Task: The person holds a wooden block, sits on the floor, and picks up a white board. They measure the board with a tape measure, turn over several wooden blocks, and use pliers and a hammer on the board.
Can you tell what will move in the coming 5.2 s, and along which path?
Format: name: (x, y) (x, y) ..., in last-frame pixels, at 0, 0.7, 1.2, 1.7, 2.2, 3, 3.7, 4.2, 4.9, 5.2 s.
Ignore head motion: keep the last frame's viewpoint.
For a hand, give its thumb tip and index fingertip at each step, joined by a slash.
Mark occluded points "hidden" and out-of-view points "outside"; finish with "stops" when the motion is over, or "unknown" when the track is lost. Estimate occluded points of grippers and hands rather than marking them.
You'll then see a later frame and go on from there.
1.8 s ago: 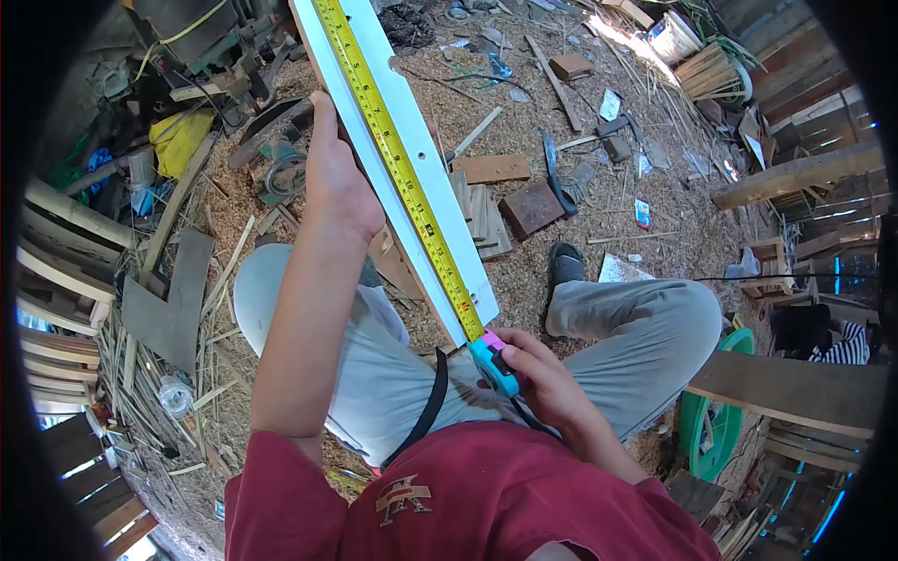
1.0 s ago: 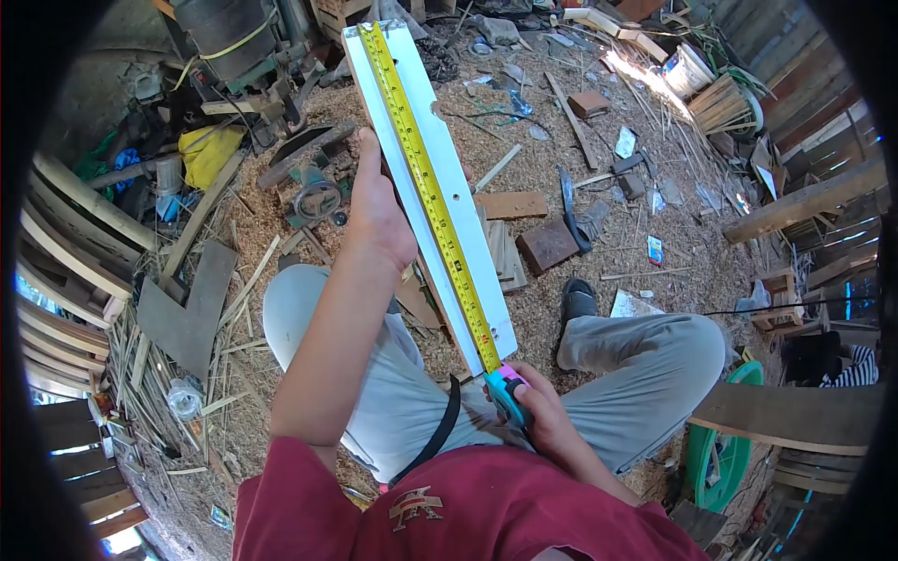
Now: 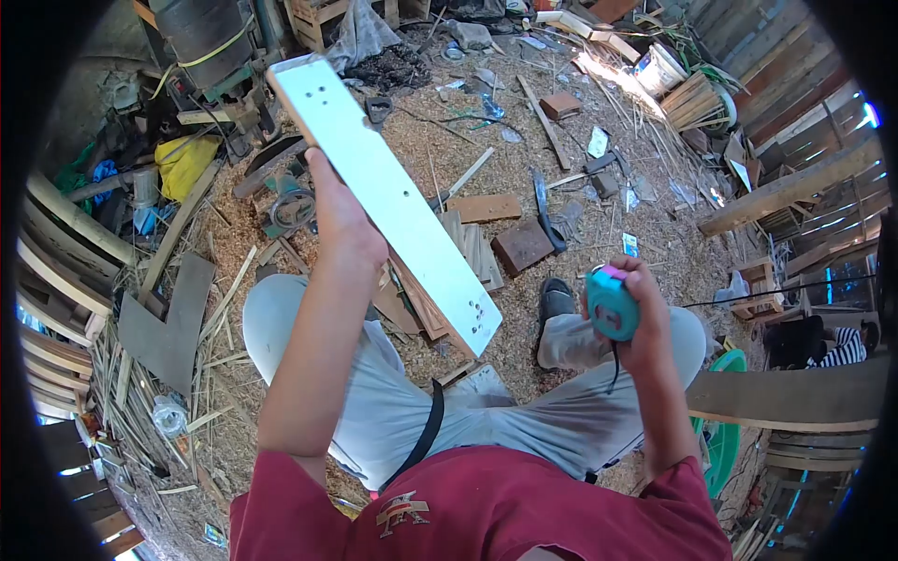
long white board: (389, 203) (396, 184) (395, 213) (382, 238) (414, 235) (470, 245) (476, 229) (479, 229) (455, 217) (385, 233)
pink and teal tape measure: (612, 303) (522, 258) (553, 280) stops
stack of grey wood-grain blocks: (473, 252) (473, 252) (453, 230) (462, 248) (497, 232) (578, 246) (534, 232) (529, 241) (479, 254) (479, 254)
left hand: (305, 153)/(363, 130) (409, 110)/(414, 135) (399, 191)/(399, 187) (383, 220)/(380, 212) (415, 210)/(411, 208) (469, 239)/(467, 241) (526, 241)/(532, 222) (531, 250)/(534, 226) (487, 221)/(486, 190) (426, 225)/(416, 198)
right hand: (629, 276)/(615, 263) (535, 248)/(539, 226) (474, 261)/(469, 228) (466, 254)/(448, 214) (512, 254)/(525, 214) (583, 262)/(588, 239) (555, 244)/(551, 223) (546, 257)/(554, 255) (546, 242)/(546, 242) (498, 251)/(501, 251)

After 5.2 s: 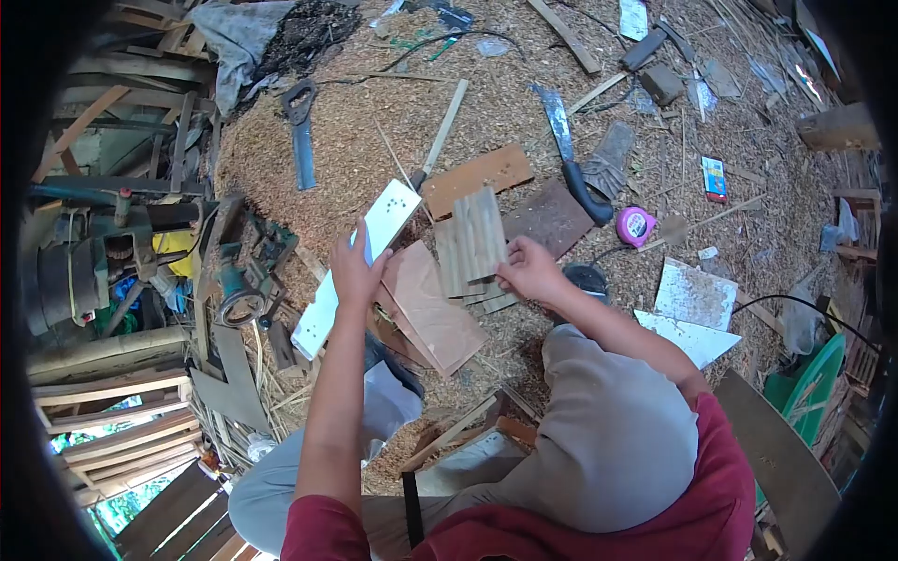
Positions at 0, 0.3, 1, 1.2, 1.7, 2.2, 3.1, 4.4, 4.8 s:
stack of grey wood-grain blocks: (466, 265) (466, 255) (459, 258) (463, 259) (545, 223) (548, 222) (557, 224) (548, 233) (548, 227)
left hand: (388, 252)/(362, 221) (433, 266)/(420, 248) (444, 265)/(454, 265) (449, 272)/(450, 259) (556, 247)/(528, 190) (527, 225)/(524, 198) (532, 224)/(532, 199) (523, 212)/(518, 208) (522, 257)/(521, 236)
right hand: (494, 267)/(502, 259) (477, 289)/(497, 265) (474, 288)/(488, 250) (487, 290)/(498, 230) (572, 248)/(569, 185) (568, 239)/(569, 177) (592, 245)/(581, 177) (554, 213)/(581, 186) (574, 244)/(585, 229)

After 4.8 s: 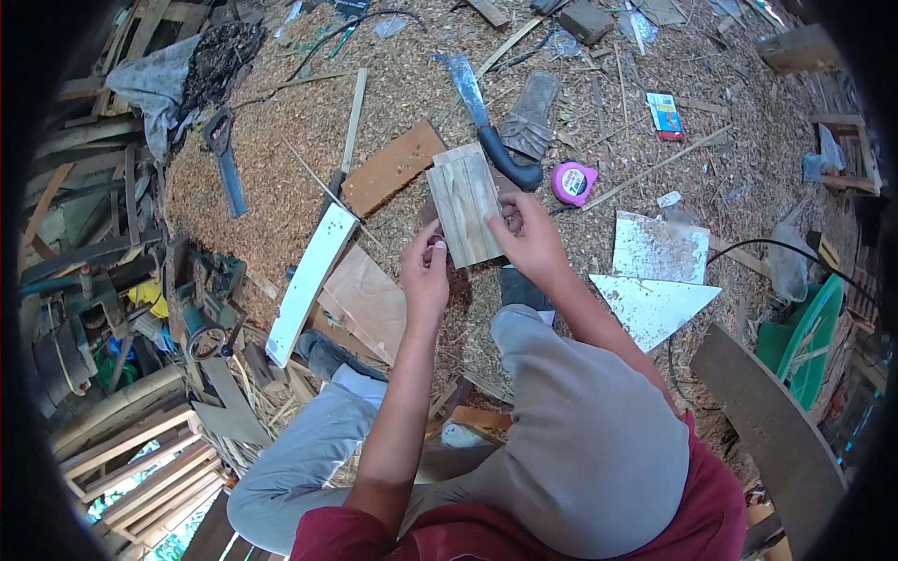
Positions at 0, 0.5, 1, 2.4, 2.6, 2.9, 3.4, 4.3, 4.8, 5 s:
stack of grey wood-grain blocks: (464, 205) (464, 201) (464, 203) (465, 200) (466, 202) (389, 226) (398, 221) stops
grey wood-grain block: (467, 210) (531, 182) (523, 194) (538, 181) (533, 187) (536, 185) (482, 192) (439, 195) (421, 185) (422, 189)
left hand: (440, 243)/(436, 221) (468, 232)/(442, 214) (461, 234)/(446, 220) (475, 236)/(448, 223) (466, 236)/(452, 225) (382, 255)/(377, 245) (395, 247)/(396, 238) (406, 233)/(383, 227) (405, 228)/(390, 217) (381, 225)/(393, 215)
right hand: (489, 221)/(503, 201) (548, 190)/(551, 180) (548, 196)/(546, 186) (563, 191)/(560, 179) (558, 197)/(557, 186) (561, 195)/(559, 182) (509, 202)/(506, 188) (461, 196)/(469, 179) (438, 215)/(437, 190) (440, 227)/(438, 191)

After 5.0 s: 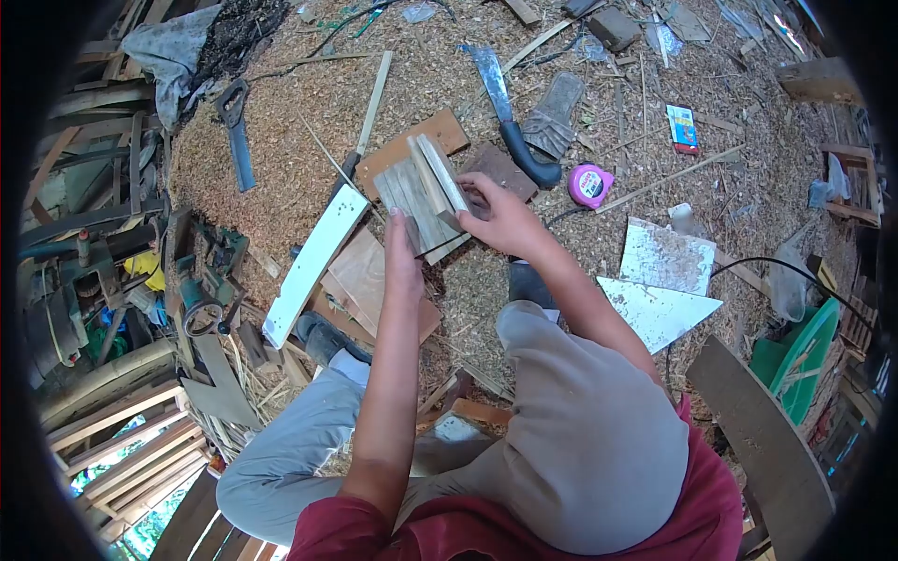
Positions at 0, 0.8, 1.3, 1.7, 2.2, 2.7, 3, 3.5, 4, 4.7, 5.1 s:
long white board: (314, 264) (314, 264) (314, 264) (314, 264) (314, 264) (313, 263) (324, 254) (347, 257) (330, 245) (424, 163) (428, 167)
stack of grey wood-grain blocks: (414, 206) (429, 202) (454, 168) (469, 113) (454, 118) (454, 118) (454, 118) (454, 118) (490, 58) (512, 56) (512, 56)
grey wood-grain block: (443, 177) (523, 159) (552, 158) (530, 180) (453, 192) (461, 205) (495, 217) (489, 224) (535, 111) (614, 168) (592, 166)
left hand: (398, 210)/(409, 201) (444, 216)/(413, 205) (445, 189)/(402, 181) (424, 155)/(417, 147) (417, 225)/(409, 217) (332, 218)/(348, 210) (353, 239)/(360, 227) (398, 280)/(402, 270) (396, 280)/(393, 269) (486, 197)/(491, 196) (481, 216)/(464, 168)
right hand: (459, 216)/(459, 180) (568, 177)/(542, 163) (590, 184)/(566, 154) (576, 184)/(562, 159) (467, 195)/(469, 171) (465, 207)/(477, 173) (495, 204)/(495, 182) (481, 223)/(501, 214) (536, 94)/(556, 102) (627, 164)/(628, 170) (602, 166)/(608, 169)

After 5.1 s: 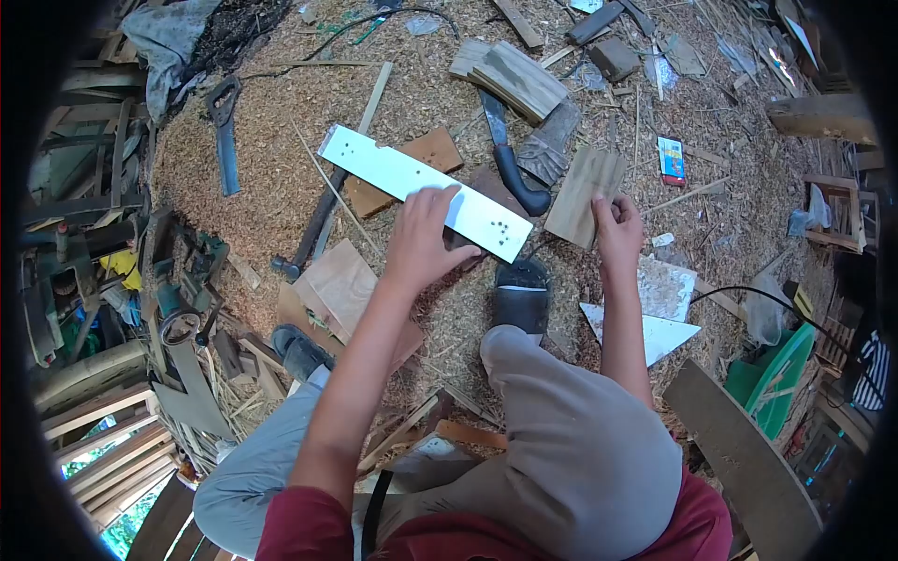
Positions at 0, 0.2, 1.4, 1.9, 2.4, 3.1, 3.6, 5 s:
long white board: (425, 189) (425, 189) (407, 255) (403, 255) (400, 257) (401, 245) stops
grey wood-grain block: (585, 196) (585, 201) (525, 200) (494, 177) (490, 180) (491, 194) stops
left hand: (474, 242)/(461, 193) (473, 235)/(497, 181) (472, 241)/(451, 192) (472, 242)/(451, 192) (501, 247)/(455, 166) (517, 246)/(468, 158) stops
right hand: (595, 197)/(600, 200) (599, 202)/(602, 204) (540, 201)/(550, 188) (502, 190)/(511, 174) (484, 202)/(504, 188) (531, 209)/(524, 206) (530, 214)/(518, 204) (523, 216)/(519, 204)

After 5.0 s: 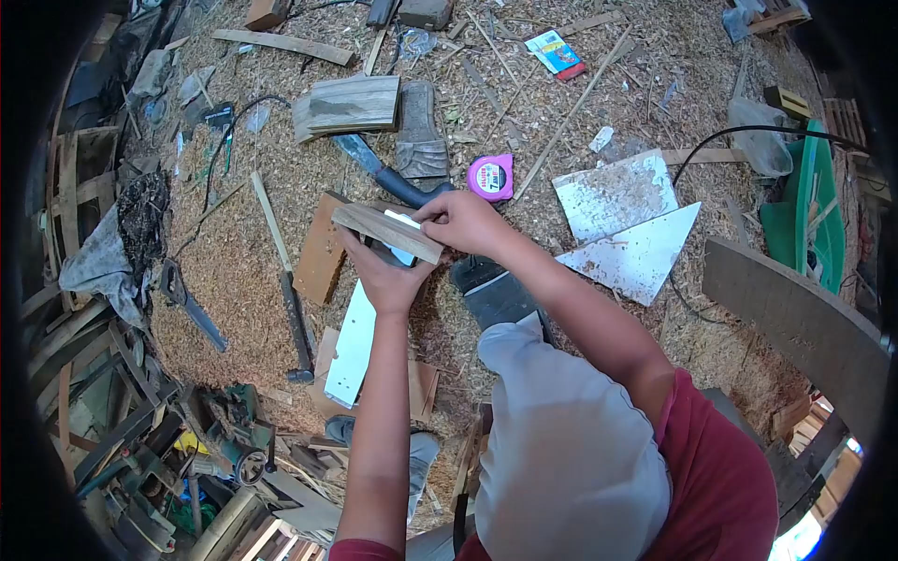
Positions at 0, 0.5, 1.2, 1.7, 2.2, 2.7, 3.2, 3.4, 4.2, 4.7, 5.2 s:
left hand: (442, 257)/(341, 224) (442, 252)/(342, 219) (439, 251)/(343, 221) (448, 256)/(345, 225) (447, 255)/(346, 225) (442, 256)/(344, 225) (445, 259)/(344, 226) (440, 256)/(345, 230) (408, 359)/(343, 350) outside outside
right hand: (426, 228)/(419, 217) (425, 223)/(413, 218) (433, 222)/(414, 219) (433, 223)/(416, 218) (424, 224)/(412, 218) (420, 205)/(404, 203) (422, 204)/(410, 201) (420, 203)/(409, 195) (387, 213)/(390, 197) (297, 514)/(252, 483) outside

